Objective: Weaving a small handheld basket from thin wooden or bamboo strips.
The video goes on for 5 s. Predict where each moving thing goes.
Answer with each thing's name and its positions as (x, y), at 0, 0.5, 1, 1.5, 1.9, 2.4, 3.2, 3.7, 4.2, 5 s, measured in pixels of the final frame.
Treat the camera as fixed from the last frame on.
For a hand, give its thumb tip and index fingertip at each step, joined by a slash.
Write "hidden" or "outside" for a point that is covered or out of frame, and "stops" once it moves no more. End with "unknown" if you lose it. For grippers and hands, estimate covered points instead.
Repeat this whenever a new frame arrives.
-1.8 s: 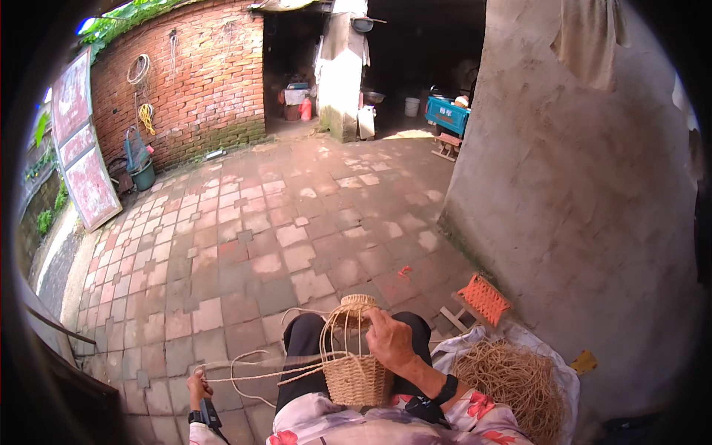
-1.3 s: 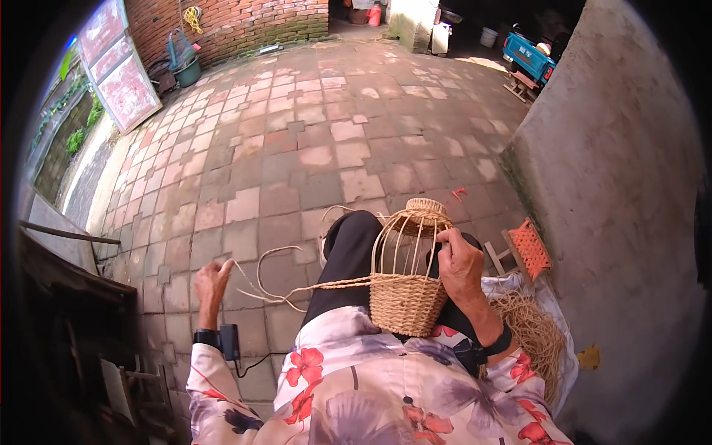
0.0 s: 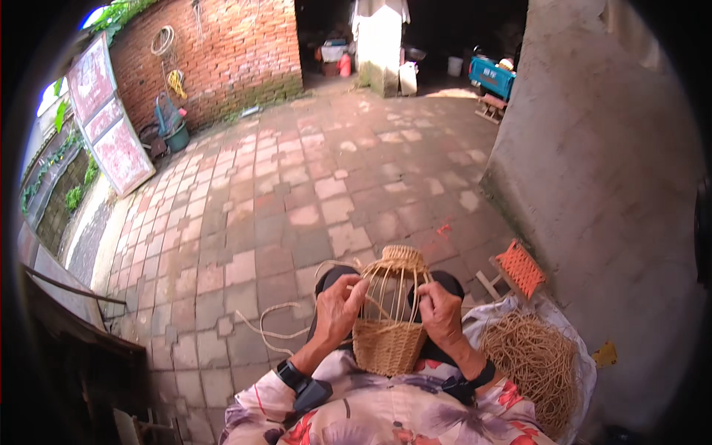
long tan weaving strand: (325, 267) (327, 275) (352, 306) (350, 283) (359, 277) (300, 305) (272, 280) (379, 282) (357, 291) (381, 288)
left hand: (363, 286)/(361, 281) (373, 305)/(370, 279) (350, 307)/(354, 302) (347, 290)/(355, 292) (373, 301)/(371, 285) (249, 321)/(239, 316) (241, 307)/(241, 308) (374, 301)/(372, 297) (349, 294)/(350, 288) (367, 304)/(377, 289)
right hand: (426, 296)/(423, 291) (426, 293)/(421, 289) (428, 292)/(427, 286) (420, 295)/(417, 284) (427, 297)/(426, 290) (428, 295)/(427, 289) (402, 284)/(403, 271) (419, 293)/(417, 294) (428, 297)/(428, 295) (417, 294)/(419, 276)

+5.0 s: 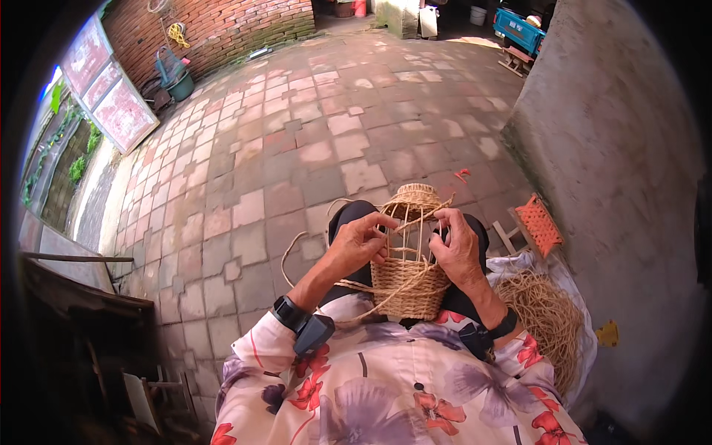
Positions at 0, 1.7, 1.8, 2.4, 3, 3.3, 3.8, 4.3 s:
long tan weaving strand: (398, 227) (346, 223) (351, 220) (375, 205) (373, 229) (391, 219) (368, 230) (328, 220)
left hand: (383, 244)/(394, 227) (362, 229)/(369, 237) (369, 228)/(374, 233) (390, 234)/(386, 219) (361, 237)/(366, 238) (389, 224)/(389, 223) (349, 235)/(345, 226) (225, 251)/(216, 255)
right hand: (436, 236)/(440, 216) (451, 248)/(450, 227) (451, 248)/(450, 226) (435, 228)/(441, 206) (443, 240)/(445, 216) (445, 242)/(446, 217) (439, 237)/(442, 209) (448, 238)/(450, 215)

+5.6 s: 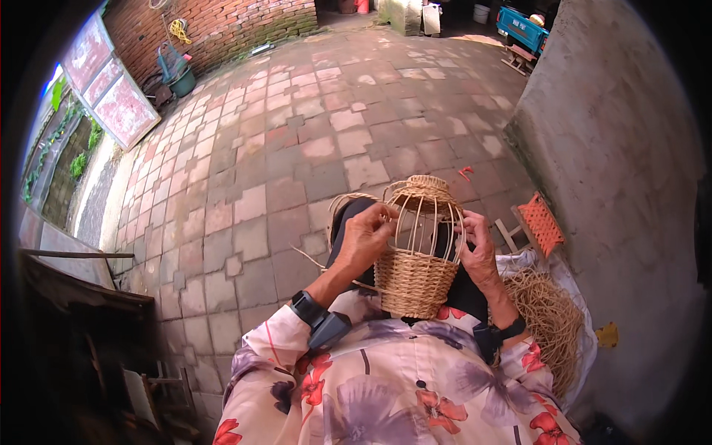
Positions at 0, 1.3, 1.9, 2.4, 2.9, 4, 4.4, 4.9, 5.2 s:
small woven basket: (418, 256) (419, 256) (421, 259) (420, 259) (419, 258) (417, 263) (418, 261) (421, 251) (436, 242)
long tan weaving strand: (392, 214) (355, 251) (380, 211) (345, 229) (299, 258) (390, 234) (388, 221) (360, 239) (379, 190)
left hand: (396, 226)/(395, 217) (326, 243)/(333, 254) (397, 237)/(397, 227) (303, 239)/(307, 232) (272, 237)/(267, 232) (391, 226)/(385, 226) (383, 231)/(382, 218) (349, 263)/(342, 247) (372, 289)/(372, 279)
right hand: (458, 240)/(463, 222) (452, 239)/(454, 208) (454, 247)/(457, 216) (457, 248)/(460, 218) (457, 224)/(464, 206) (433, 235)/(432, 222) (453, 235)/(454, 221) (466, 227)/(467, 215) (483, 225)/(485, 219)

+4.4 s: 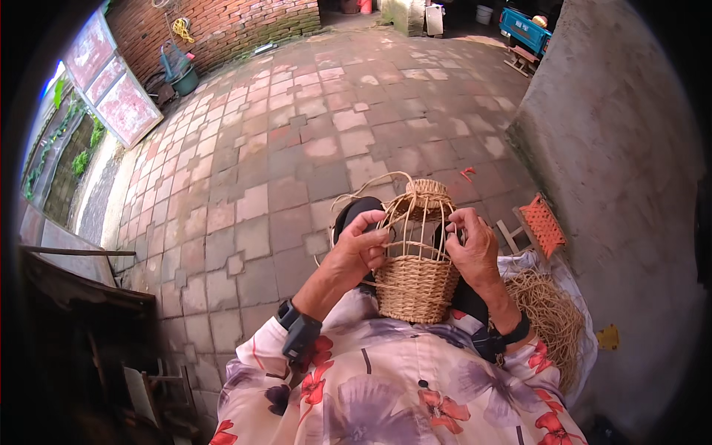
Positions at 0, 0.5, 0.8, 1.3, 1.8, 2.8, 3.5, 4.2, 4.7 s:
small woven basket: (417, 260) (421, 250) (436, 242) (443, 235) (422, 255) stops
long tan weaving strand: (387, 220) (360, 238) (379, 189) (393, 175) (363, 233) (396, 209) (387, 206) (404, 234) (345, 231)
left hand: (382, 230)/(381, 217) (348, 262)/(341, 246) (370, 288)/(370, 278) (202, 211)/(199, 201) (379, 259)/(382, 245) (409, 243)/(407, 231) (391, 246)/(392, 229) (398, 229)/(402, 232) (305, 240)/(301, 233)
right hand: (452, 234)/(454, 220) (466, 227)/(467, 214) (483, 225)/(485, 219) (487, 227)/(493, 218) (467, 236)/(469, 225) (466, 228)/(468, 219) (443, 228)/(441, 216) (454, 231)/(453, 223) (457, 230)/(456, 224)

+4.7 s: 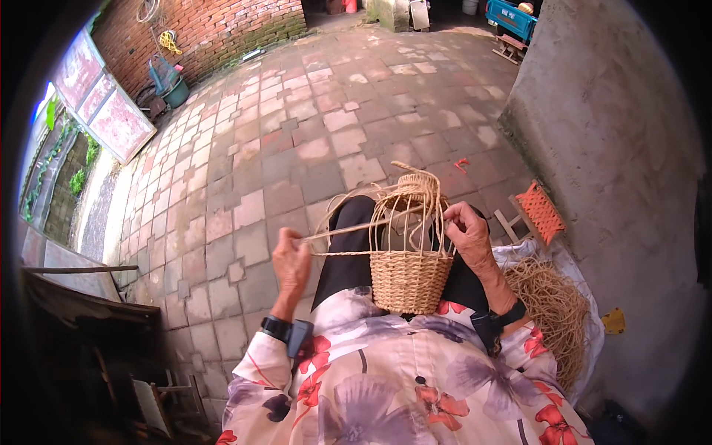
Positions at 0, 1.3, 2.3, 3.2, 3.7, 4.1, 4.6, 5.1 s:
long tan weaving strand: (339, 231) (363, 204) (300, 240) (329, 243) (348, 214) (358, 210) (364, 226) (378, 221)
left hand: (300, 243)/(296, 236) (378, 231)/(378, 231) (218, 239)/(212, 230) (301, 229)/(292, 231) (365, 219)/(369, 225) (395, 231)/(398, 222) (353, 237)/(362, 222) (372, 218)/(376, 219)

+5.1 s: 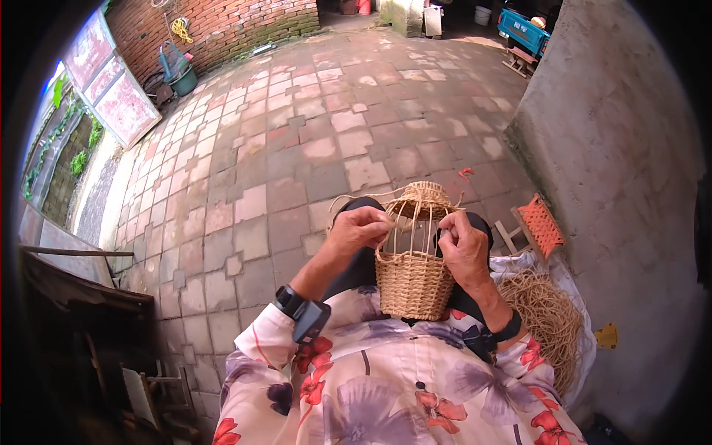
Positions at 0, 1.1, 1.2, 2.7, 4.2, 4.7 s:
long tan weaving strand: (387, 222) (396, 220) (397, 219) (367, 221) (337, 258) (357, 238)
left hand: (382, 220)/(385, 221) (395, 218)/(397, 213) (396, 218)/(398, 211) (346, 222)/(346, 207) (315, 244)/(316, 241) (353, 235)/(361, 235)
right hand: (448, 233)/(447, 225) (451, 236)/(451, 232) (451, 236)/(451, 232) (452, 237)/(452, 234) (454, 211)/(453, 201) (453, 245)/(445, 242)

